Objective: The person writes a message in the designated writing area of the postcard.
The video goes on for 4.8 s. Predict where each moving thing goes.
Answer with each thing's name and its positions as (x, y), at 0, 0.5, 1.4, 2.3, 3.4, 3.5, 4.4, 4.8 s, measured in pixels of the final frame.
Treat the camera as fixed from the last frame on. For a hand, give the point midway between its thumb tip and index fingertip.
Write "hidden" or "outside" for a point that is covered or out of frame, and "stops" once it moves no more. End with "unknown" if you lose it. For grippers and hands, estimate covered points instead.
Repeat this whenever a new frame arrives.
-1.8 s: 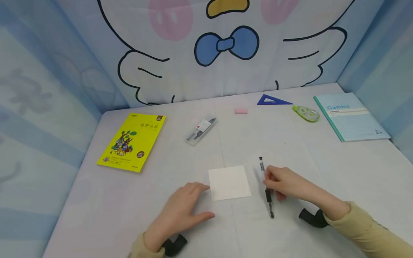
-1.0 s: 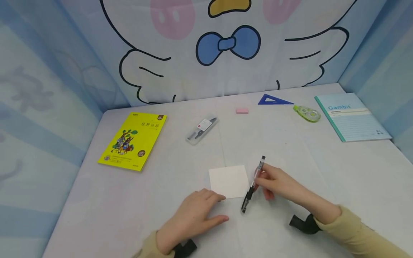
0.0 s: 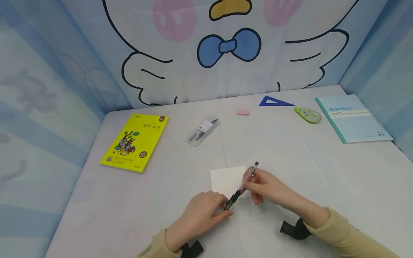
clear gel pen with black grip: (243, 185) (243, 185) (250, 190) (250, 195) hidden hidden (281, 175) (282, 174)
pen cap with black clip: (228, 205) (226, 204) (228, 208) (226, 212) (218, 203) (220, 201) (222, 196) (221, 195)
left hand: (231, 208) (228, 206) (231, 209) (236, 213) (224, 211) (222, 208) (230, 204) (230, 200)
right hand: (243, 184) (243, 185) (242, 198) (243, 202) unknown

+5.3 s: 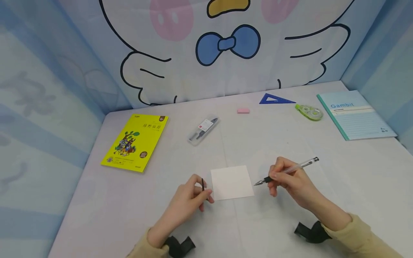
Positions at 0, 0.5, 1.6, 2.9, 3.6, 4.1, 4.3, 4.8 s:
clear gel pen with black grip: (286, 172) (289, 172) (286, 167) (267, 164) (258, 167) (255, 169) (254, 168) (242, 170)
pen cap with black clip: (203, 186) (195, 180) (194, 183) (187, 178) stops
white postcard: (232, 183) (232, 183) (232, 183) (231, 184) (235, 190) stops
left hand: (211, 188) (200, 181) (197, 180) (217, 206) (219, 196) (220, 192) (221, 192) (223, 194)
right hand: (273, 176) (275, 175) (274, 170) (249, 167) (239, 171) (237, 172) (234, 173) (228, 176)

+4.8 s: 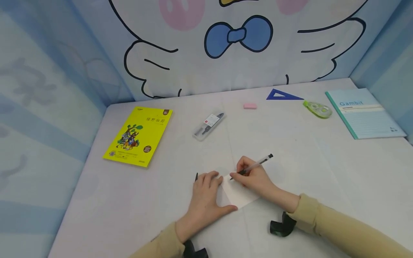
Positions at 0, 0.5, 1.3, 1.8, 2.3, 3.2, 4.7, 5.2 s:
clear gel pen with black grip: (251, 168) (246, 169) stops

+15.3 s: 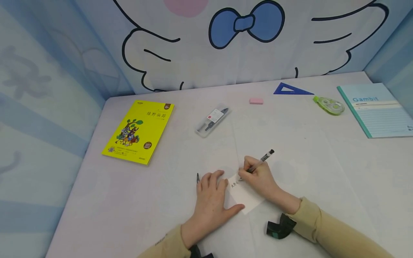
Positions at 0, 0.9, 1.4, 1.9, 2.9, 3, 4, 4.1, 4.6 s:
clear gel pen with black grip: (256, 166) (256, 167) (259, 166) (257, 167) (257, 167) (256, 166) (265, 159) (266, 159) (275, 160)
right hand: (245, 172) (246, 173) (248, 171) (247, 171) (249, 171) (249, 170) (249, 164) (250, 164) (257, 163)

